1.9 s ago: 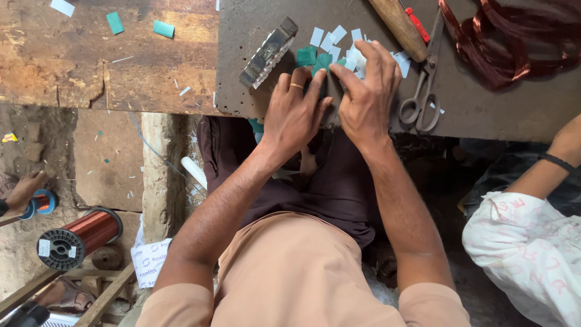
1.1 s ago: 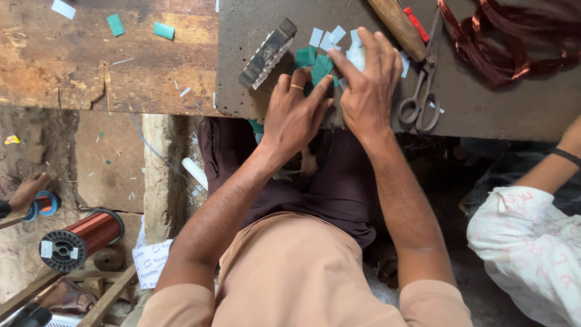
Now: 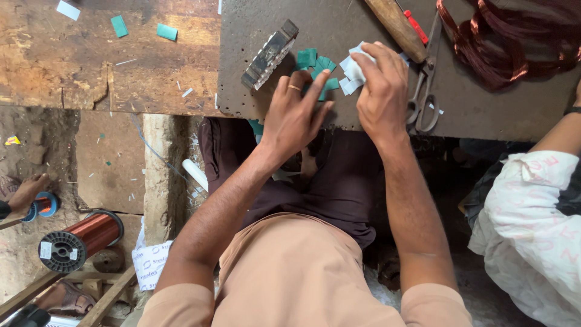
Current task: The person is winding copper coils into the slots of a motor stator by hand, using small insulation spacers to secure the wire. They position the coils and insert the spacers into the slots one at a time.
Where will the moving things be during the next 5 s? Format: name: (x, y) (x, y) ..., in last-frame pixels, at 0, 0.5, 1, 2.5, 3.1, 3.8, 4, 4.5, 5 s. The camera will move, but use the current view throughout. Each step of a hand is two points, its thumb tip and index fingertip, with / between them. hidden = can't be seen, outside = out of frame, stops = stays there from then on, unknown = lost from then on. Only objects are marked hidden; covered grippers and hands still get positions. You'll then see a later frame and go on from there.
pile of green spacers: (317, 66) (313, 67) (315, 58) (328, 38) (329, 36) (327, 39) (327, 37) (327, 36) (330, 27)
pile of white spacers: (357, 67) (364, 60) (366, 58) (370, 61) (365, 61) (354, 69) (355, 69) (351, 74) (361, 73)
left hand: (328, 103)/(325, 71) (329, 120)/(317, 86) (332, 109)/(313, 73) (343, 102)/(340, 72) (346, 103)/(343, 85) (346, 98)/(328, 59) (347, 98)/(334, 59) (349, 100)/(329, 54) (351, 100)/(331, 53)
right hand: (371, 73)/(355, 52) (369, 81)/(362, 59) (378, 74)/(372, 56) (385, 88)/(399, 58) (365, 86)/(373, 60) (356, 71)/(354, 52) (355, 73)/(350, 52) (355, 64)/(349, 43) (387, 73)/(382, 53)

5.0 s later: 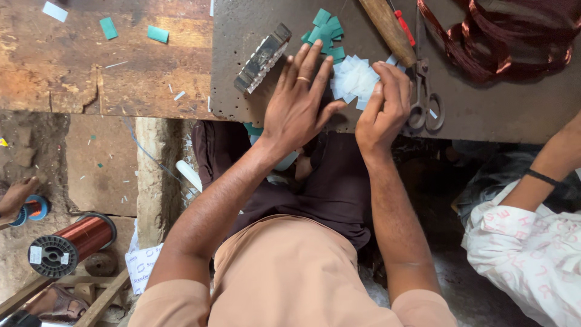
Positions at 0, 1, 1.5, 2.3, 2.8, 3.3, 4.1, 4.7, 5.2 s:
copper wire coil: hidden hidden (41, 56) (91, 150) (279, 176) (285, 164) (301, 151) (300, 146) (290, 144)
left hand: (345, 105)/(326, 58) (326, 101)/(326, 71) (278, 118)/(280, 104) (41, 88)/(67, 92) (232, 168)/(254, 167) (226, 141)/(236, 152) (243, 126)/(247, 149) (251, 115)/(259, 137) (263, 130)/(280, 134)
right hand: (381, 79)/(376, 59) (383, 93)/(383, 72) (366, 110)/(366, 93) (377, 115)/(383, 100) (302, 161)/(293, 154) (342, 178)/(335, 178) (378, 144)/(363, 158) (374, 152)/(369, 146) (291, 166)/(295, 157)

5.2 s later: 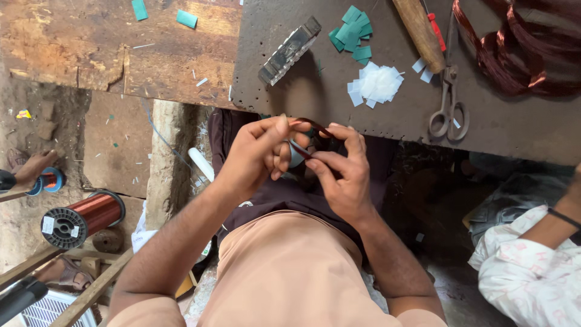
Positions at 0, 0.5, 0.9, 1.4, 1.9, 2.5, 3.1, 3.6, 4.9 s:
metal motor stator: (290, 51) (290, 51) (290, 51) (300, 51) (313, 93) stops
copper wire coil: (310, 141) (320, 141) (336, 160) (370, 153) (368, 161) (321, 97) (318, 99) (318, 110) (324, 109)
left hand: (285, 124)/(300, 130) (305, 142)/(312, 140) (271, 108)/(277, 104) (283, 35)/(288, 18) (254, 85)/(269, 81) (286, 80)/(284, 82) (285, 92)/(276, 86) (293, 87)/(301, 81) (277, 57)/(276, 52)
right hand: (308, 163)/(313, 155) (316, 166)/(319, 158) (330, 181)/(335, 175) (355, 172)/(361, 169) (347, 167)/(355, 166) (308, 118)/(313, 112) (319, 104)/(325, 99) (319, 107)/(321, 93) (370, 56)/(377, 41)

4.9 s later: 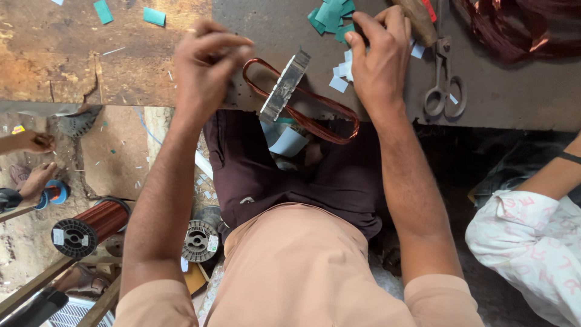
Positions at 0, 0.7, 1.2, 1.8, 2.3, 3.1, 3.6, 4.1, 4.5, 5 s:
copper wire coil: (301, 102) (301, 102) (301, 102) (295, 101) (296, 100) (315, 106) (300, 94) (300, 94) (300, 94) (305, 92)
green insulation spacer: hidden (330, 100) (310, 160) (300, 88) hidden hidden hidden hidden hidden hidden
green insulation spacer: hidden hidden hidden hidden hidden hidden (317, 114) (304, 157) (293, 105) (292, 103)
left hand: (250, 47)/(248, 43) (288, 138)/(281, 111) (303, 168)/(302, 152) (277, 70)/(277, 63) (279, 76)/(282, 67) (270, 67)/(275, 61) (282, 130)/(272, 107) (296, 161)/(297, 149) (258, 90)/(262, 81) (266, 94)/(271, 88)
right hand: (351, 36)/(356, 18) (342, 103)/(350, 93) (310, 169)/(316, 153) (302, 97)/(308, 89) (302, 91)/(306, 83) (343, 27)/(347, 3) (328, 119)/(333, 107) (304, 162)/(309, 149) (293, 112)/(301, 103) (291, 112)/(300, 101)

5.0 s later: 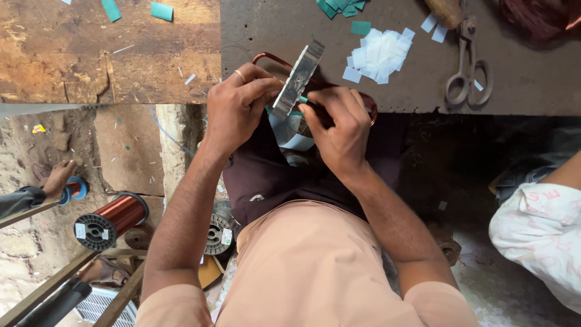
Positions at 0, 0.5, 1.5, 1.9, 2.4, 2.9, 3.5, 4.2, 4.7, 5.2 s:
metal motor stator: (299, 78) (298, 78) (288, 76) (286, 79) (310, 69) (310, 69) (310, 69) (310, 69) (305, 78) (301, 85)
copper wire coil: (316, 87) (316, 89) (316, 95) (327, 108) (344, 113) (369, 113) (341, 120) (348, 101) (342, 89) (341, 90)
left hand: (275, 89)/(280, 82) (278, 87)/(283, 80) (260, 58)/(259, 46) (275, 72)/(279, 64) (301, 38)/(306, 19) (427, 92)/(408, 89) (430, 88)/(405, 81) (400, 26)/(398, 24) (411, 22)/(391, 19) unknown
right hand: (301, 108)/(310, 96) (303, 113)/(300, 99) (365, 114)/(358, 111) (385, 139)/(380, 130) (402, 139)/(404, 132) (431, 119)/(435, 110) (378, 140)/(366, 138) (365, 80)/(367, 70) (361, 74)/(355, 51) (296, 110)/(297, 106)

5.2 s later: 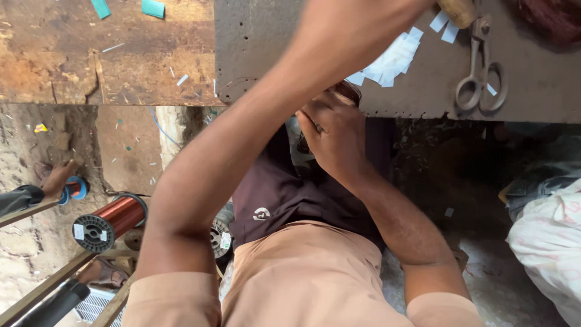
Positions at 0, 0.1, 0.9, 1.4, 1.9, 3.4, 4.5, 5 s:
metal motor stator: (301, 85) (301, 86) (299, 84) (299, 86) (299, 87) (296, 86) (289, 88) (301, 96)
copper wire coil: (343, 91) (334, 89) (317, 86) (317, 85) (316, 85) (305, 79) (304, 83) (315, 106)
right hand: (298, 111)/(299, 106) (299, 112)/(301, 106) (302, 115)/(303, 106) (300, 118)/(304, 108) (298, 116)/(305, 108) (305, 117)/(304, 111) (326, 112)/(336, 72) (354, 116)/(359, 102)

